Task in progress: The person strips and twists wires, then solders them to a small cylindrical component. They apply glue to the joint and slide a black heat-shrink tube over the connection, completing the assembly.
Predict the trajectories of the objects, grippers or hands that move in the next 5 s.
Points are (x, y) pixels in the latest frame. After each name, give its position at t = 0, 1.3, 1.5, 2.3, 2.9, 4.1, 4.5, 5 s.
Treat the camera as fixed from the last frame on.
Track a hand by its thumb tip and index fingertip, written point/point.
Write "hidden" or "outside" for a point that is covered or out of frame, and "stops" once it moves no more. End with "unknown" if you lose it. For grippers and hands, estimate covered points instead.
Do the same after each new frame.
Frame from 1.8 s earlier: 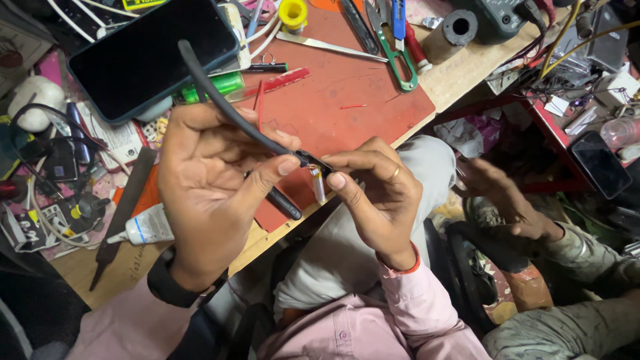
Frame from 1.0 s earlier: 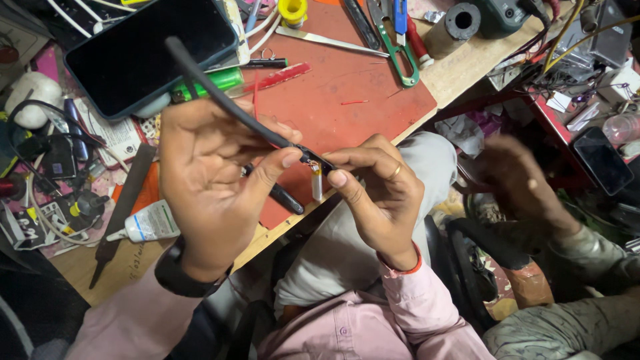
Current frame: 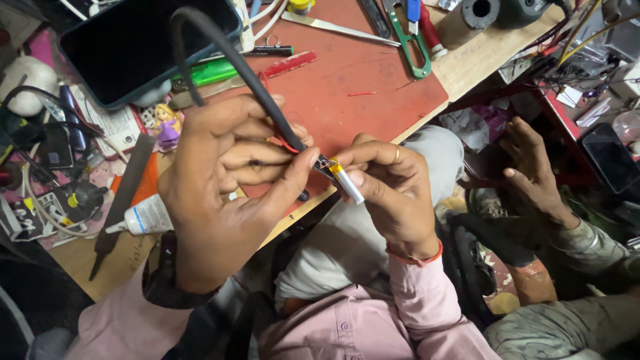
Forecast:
black neckband earphones: (260, 92) (261, 109) (262, 105) (283, 91) (281, 90) (262, 121) (236, 105) (252, 92)
left hand: (308, 153)/(262, 103) (309, 155)/(282, 100) (311, 153)/(291, 109) (292, 139)/(289, 131) (289, 142)/(285, 132) (310, 172)/(306, 144) (283, 141)/(275, 117) (297, 132)/(295, 115)
right hand: (353, 178)/(340, 162) (344, 175)/(351, 157) (345, 177)/(352, 158) (354, 182)/(349, 163) (355, 183)/(346, 167) (351, 188)/(347, 172) (409, 123)/(404, 108) unknown

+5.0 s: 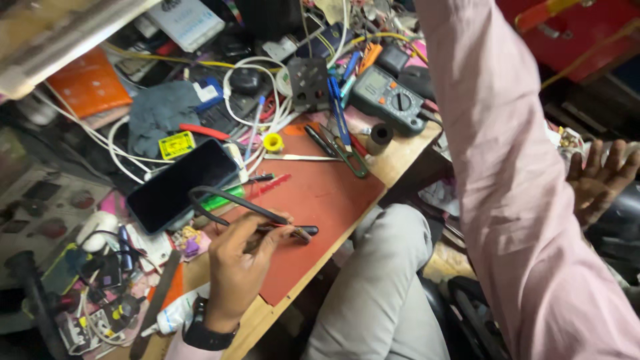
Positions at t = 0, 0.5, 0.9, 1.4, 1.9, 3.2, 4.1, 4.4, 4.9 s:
black neckband earphones: (250, 207) (231, 206) (234, 218) (232, 226) (232, 229) (231, 233) stops
blue and yellow glue bottle: hidden hidden (406, 244) (381, 255) (379, 259) (380, 263) stops
left hand: (284, 228)/(281, 217) (272, 223)/(271, 211) (274, 229)/(268, 217) (277, 234)/(270, 220) (278, 236)/(271, 222) (280, 239)/(271, 225) stops

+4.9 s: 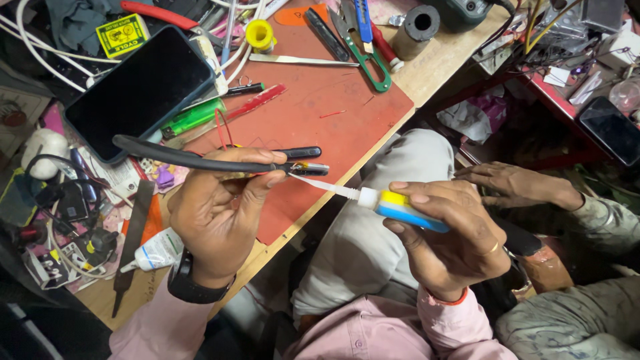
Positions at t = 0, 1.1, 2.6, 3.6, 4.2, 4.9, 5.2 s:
black neckband earphones: (202, 163) (218, 146) (214, 130) (225, 139) (238, 142) (240, 153) (239, 152)
blue and yellow glue bottle: (401, 208) (472, 107) hidden hidden hidden hidden hidden
left hand: (270, 170)/(259, 155) (281, 158)/(274, 141) (265, 156)/(263, 133) (280, 174)/(279, 147) (289, 181)/(286, 151) (308, 200)/(293, 156) (309, 202)/(292, 156)
right hand: (382, 215)/(425, 194) (462, 127)/(510, 84) unknown

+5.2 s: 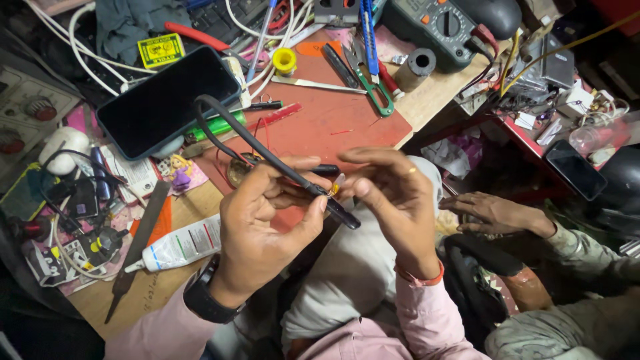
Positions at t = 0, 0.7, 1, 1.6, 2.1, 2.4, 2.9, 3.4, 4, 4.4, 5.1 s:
black neckband earphones: (264, 153) (274, 156) (261, 157) (255, 179) (255, 174) (259, 173) (257, 163) (253, 166) (274, 147) (254, 164) (248, 161)
left hand: (324, 204)/(313, 160) (324, 199)/(316, 164) (320, 200)/(309, 166) (323, 205)/(307, 167) (324, 207)/(310, 173) (325, 208)/(316, 178) (326, 206)/(305, 163) (326, 208)/(306, 165) (281, 187)/(250, 146) (304, 199)/(307, 182) (281, 184)/(297, 173)
right hand: (357, 185)/(355, 164) (357, 215)/(356, 206) (347, 215)/(352, 203) (357, 216)/(362, 207) (358, 209)/(359, 192) (360, 210)/(360, 195) (363, 211)/(366, 179) (357, 213)/(358, 192) (373, 206)/(401, 155) (367, 219)/(388, 173) (342, 60)/(341, 58)

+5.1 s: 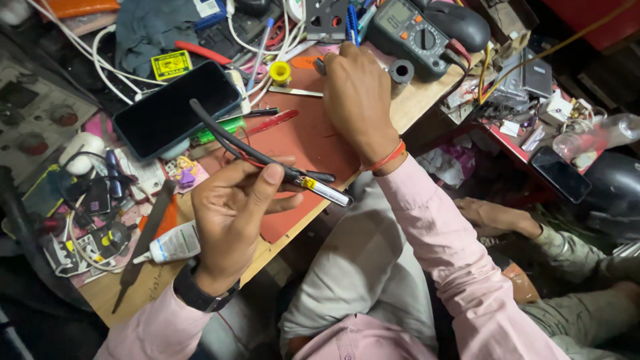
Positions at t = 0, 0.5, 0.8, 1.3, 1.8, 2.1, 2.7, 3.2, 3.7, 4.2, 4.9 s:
black neckband earphones: (245, 150) (241, 152) (239, 150) (242, 151) (242, 147) (241, 145) (243, 154) (242, 166) (237, 176) (237, 173) (237, 170)
black plastic casing cover: (321, 67) (311, 67) (373, 93) (353, 147) (324, 180) (316, 178) (315, 179) (325, 180) (325, 178) (330, 183) (325, 184)
left hand: (273, 169)/(288, 162) (273, 173)/(286, 165) (274, 171)/(286, 162) (277, 173)/(286, 162) (280, 172)/(288, 162) (282, 172)/(289, 161) (301, 189)/(294, 166) (308, 188)/(307, 168) (314, 191)/(312, 170) (313, 191)/(303, 175) (311, 190)/(300, 177)
right hand: (328, 69)/(328, 67) (330, 66)/(332, 62) (377, 114)/(366, 109) (376, 137)/(376, 132) (340, 191)/(357, 193) (332, 201)/(337, 187) (330, 198)/(333, 184) (338, 195)/(351, 175) (344, 192)/(351, 168) (342, 197)/(348, 175) (341, 194)/(350, 177)

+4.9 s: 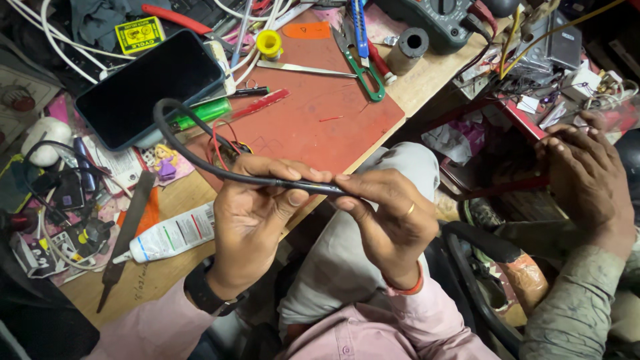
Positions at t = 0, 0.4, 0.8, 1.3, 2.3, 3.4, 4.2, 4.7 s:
black neckband earphones: (215, 171) (212, 171) (221, 159) (254, 115) (289, 80) (260, 85) (214, 177) (218, 138)
black plastic casing cover: (318, 187) (324, 187) (317, 186) (320, 193) (335, 150) (334, 133) stops
left hand: (302, 193)/(290, 177) (296, 190)/(286, 176) (295, 189)/(292, 168) (294, 177)/(309, 163) (265, 152)/(269, 141) (249, 128)/(232, 127) (208, 152)/(191, 102) (185, 154)/(183, 116)
right hand: (337, 194)/(348, 177) (337, 196)/(345, 172) (346, 197)/(341, 186) (348, 200)/(336, 224) (362, 169)/(352, 195) (311, 205)/(300, 186) (340, 212)/(336, 193) (345, 198)/(362, 173)

